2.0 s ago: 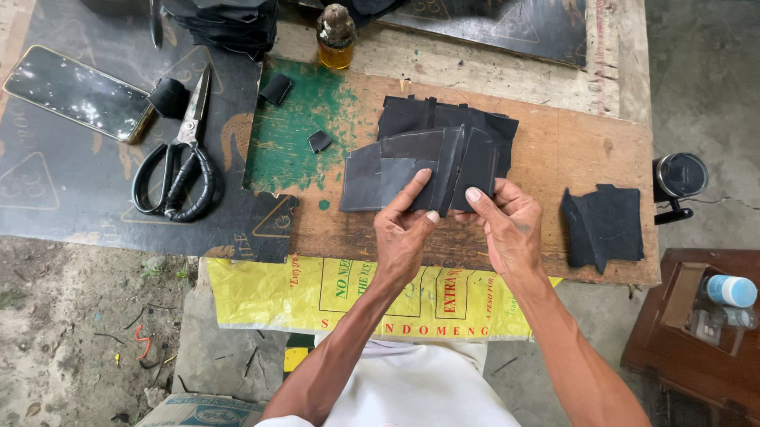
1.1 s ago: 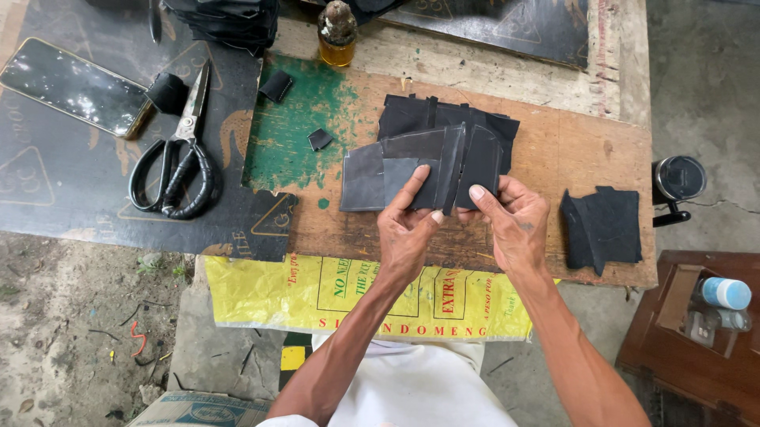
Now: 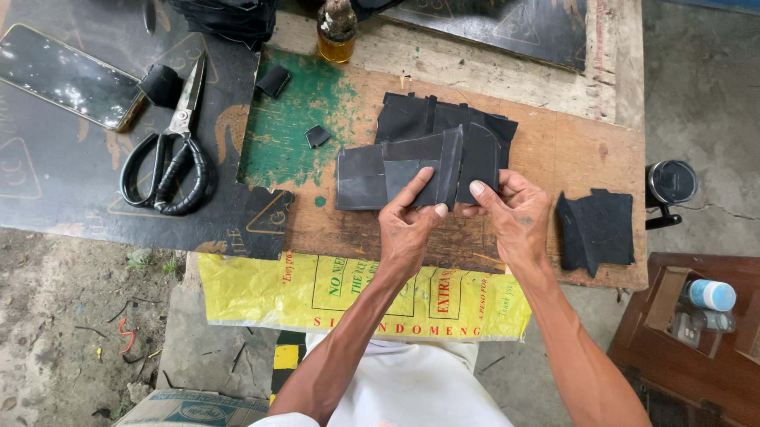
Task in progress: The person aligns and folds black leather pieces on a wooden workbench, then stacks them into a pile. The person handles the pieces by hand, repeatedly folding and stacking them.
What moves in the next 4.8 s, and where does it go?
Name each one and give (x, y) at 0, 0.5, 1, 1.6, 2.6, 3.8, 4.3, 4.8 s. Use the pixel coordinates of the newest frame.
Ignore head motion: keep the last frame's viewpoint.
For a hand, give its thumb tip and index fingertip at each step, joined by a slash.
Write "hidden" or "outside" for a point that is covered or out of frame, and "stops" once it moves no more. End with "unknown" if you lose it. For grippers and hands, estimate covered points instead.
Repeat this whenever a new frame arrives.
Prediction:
right hand: (475, 185)/(475, 181) (473, 185)/(473, 182) (474, 196)/(508, 148) (474, 205)/(479, 177) (463, 207)/(475, 180) (460, 211)/(470, 178) stops

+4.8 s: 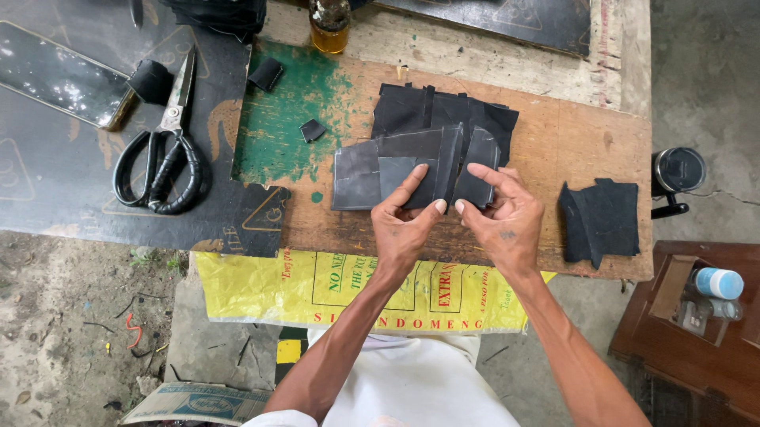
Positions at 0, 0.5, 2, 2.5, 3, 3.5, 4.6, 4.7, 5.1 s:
long black patchwork leather panel: (398, 168) (394, 173) (399, 167) (406, 177) (401, 196) (395, 206) (391, 218) stops
small rounded black leather piece: (477, 167) (476, 170) (476, 169) (482, 174) (481, 176) (477, 188) (469, 196) (469, 196) (468, 207)
left hand: (443, 204)/(423, 167) (442, 207)/(422, 170) (416, 195)/(418, 171) (422, 262)/(432, 212) (441, 203)/(459, 168) (440, 207)/(466, 171) (441, 204)/(462, 172) (440, 204)/(460, 172) (439, 213)/(461, 173)

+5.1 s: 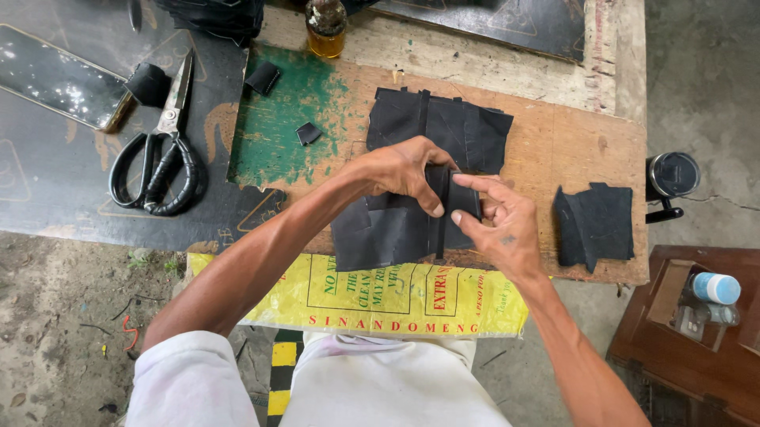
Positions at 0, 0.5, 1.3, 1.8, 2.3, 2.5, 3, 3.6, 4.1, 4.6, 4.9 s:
small rounded black leather piece: (463, 210) (456, 211) (454, 216) (459, 218) (458, 219) (457, 220) (455, 222) (459, 226) stops
left hand: (434, 216)/(456, 176) (430, 207)/(450, 180) (438, 213)/(454, 180) (438, 210)/(454, 178) (439, 206)/(454, 172) (437, 207)/(453, 173) (437, 208)/(450, 177) (439, 204)/(447, 171) (439, 202)/(447, 167) (440, 192)/(446, 162) (443, 193)/(446, 163)
right hand: (457, 219)/(458, 182) (455, 214)/(462, 181) (454, 223)/(459, 190) (463, 209)/(467, 184) (457, 210)/(464, 184) (459, 210)/(464, 184) (454, 210)/(461, 187) (464, 201)/(467, 184) stops

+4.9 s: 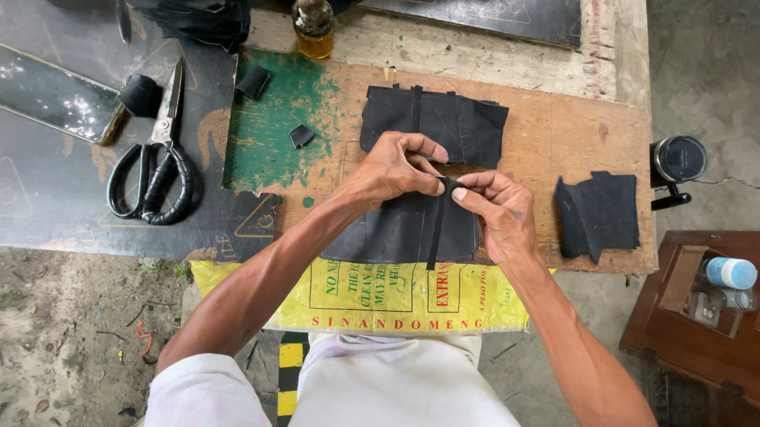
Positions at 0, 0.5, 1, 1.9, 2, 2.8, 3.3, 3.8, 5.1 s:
long black patchwork leather panel: (385, 225) (385, 226) (385, 229) (375, 231) (374, 232) (432, 109) (422, 123) (445, 123) (519, 97)
small rounded black leather piece: (460, 225) (460, 226) (457, 229) (452, 245) (453, 247) (363, 93) (353, 106) (374, 109) (453, 88)
stack of black leather panels: (433, 126) (433, 126) (433, 126) (433, 126) (433, 126) (433, 126) (433, 126) (444, 138) (508, 115)
squarish jagged black leather patchwork: (597, 213) (597, 213) (597, 213) (597, 213) (597, 213) (597, 213) (583, 220) (579, 226) (414, 195)
left hand: (440, 189)/(443, 159) (440, 188)/(446, 161) (438, 188)/(445, 163) (445, 213)/(448, 203) (446, 208)/(443, 205) (370, 116)/(345, 92) (351, 139)/(315, 107) (390, 140)/(356, 115) (373, 211)/(363, 178)
right hand: (458, 194)/(464, 181) (459, 192)/(464, 183) (457, 193)/(460, 184) (459, 219)/(474, 206) (458, 214)/(475, 207) (599, 187)/(622, 165) (573, 233)/(631, 213) (590, 234)/(606, 214) (453, 217)/(461, 185)

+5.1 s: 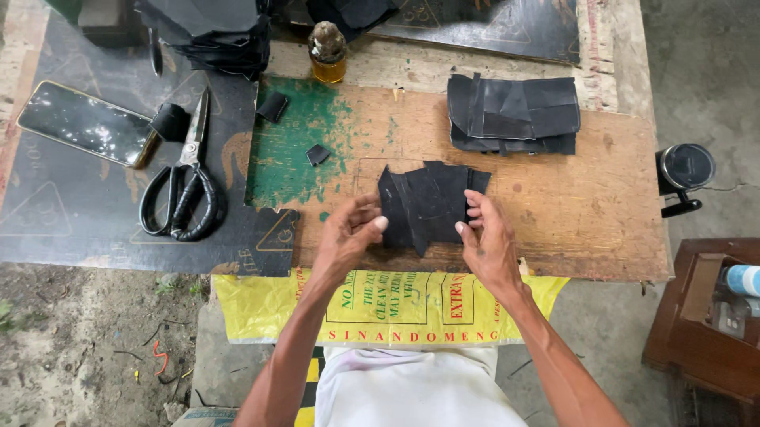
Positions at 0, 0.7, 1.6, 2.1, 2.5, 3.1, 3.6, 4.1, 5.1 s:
squarish jagged black leather patchwork: (425, 206) (431, 194) (400, 226) (358, 197) (387, 188) (400, 188) (389, 179) (395, 176) (396, 175)
small irregular black leather scrap: (477, 185) (462, 202) stops
thin black leather strip: hidden hidden (456, 193) (456, 193) (463, 197) (523, 185) (491, 192) (470, 193) (451, 193)
left hand: (385, 223)/(375, 192) (396, 203)/(420, 174) (369, 211)/(378, 199) (374, 216)/(362, 197) (405, 214)/(395, 195) (418, 216)/(411, 197) (418, 212)/(418, 188) (425, 218)/(421, 194) (421, 210)/(414, 198)
right hand: (464, 228)/(470, 196) (473, 230)/(478, 186) (438, 233)/(438, 209) (480, 196)/(475, 185) (449, 222)/(468, 196) (505, 201)/(523, 191) (467, 217)/(478, 186) (462, 215)/(467, 178) (457, 222)/(463, 176)

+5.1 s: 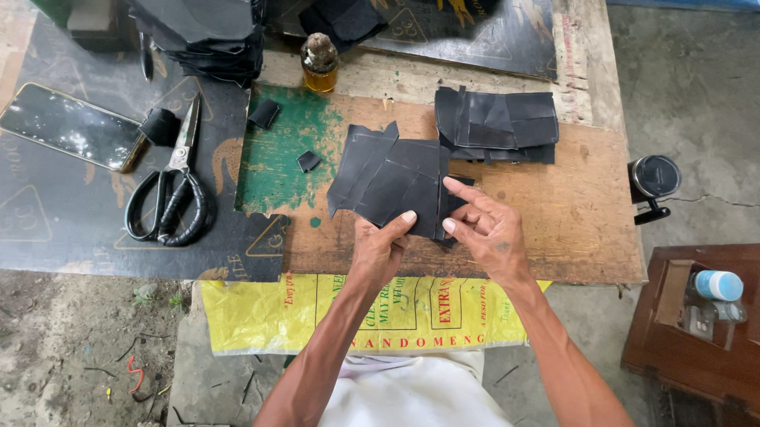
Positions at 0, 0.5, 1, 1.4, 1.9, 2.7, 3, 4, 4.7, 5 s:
squarish jagged black leather patchwork: (387, 180) (384, 182) (336, 165) (387, 186) (384, 179) (357, 170) (366, 176) (388, 186) stops
thin black leather strip: (443, 193) (435, 195) (431, 229) (437, 239) (440, 256) (452, 205) (455, 197) (448, 193) (430, 190) (418, 193)
left hand: (410, 215)/(403, 204) (409, 216)/(409, 203) (380, 194)/(376, 177) (418, 220)/(421, 206) (435, 218)/(424, 210) (374, 188)/(370, 183) (401, 215)/(393, 192) (408, 226)/(408, 216) stops
right hand: (445, 226)/(450, 182) (444, 242)/(448, 182) (466, 242)/(456, 224) (460, 232)/(452, 223) (443, 232)/(455, 194) (454, 235)/(452, 195) (449, 225)/(454, 177) (449, 223)/(451, 175) (450, 226)/(448, 174) (445, 236)/(443, 180)

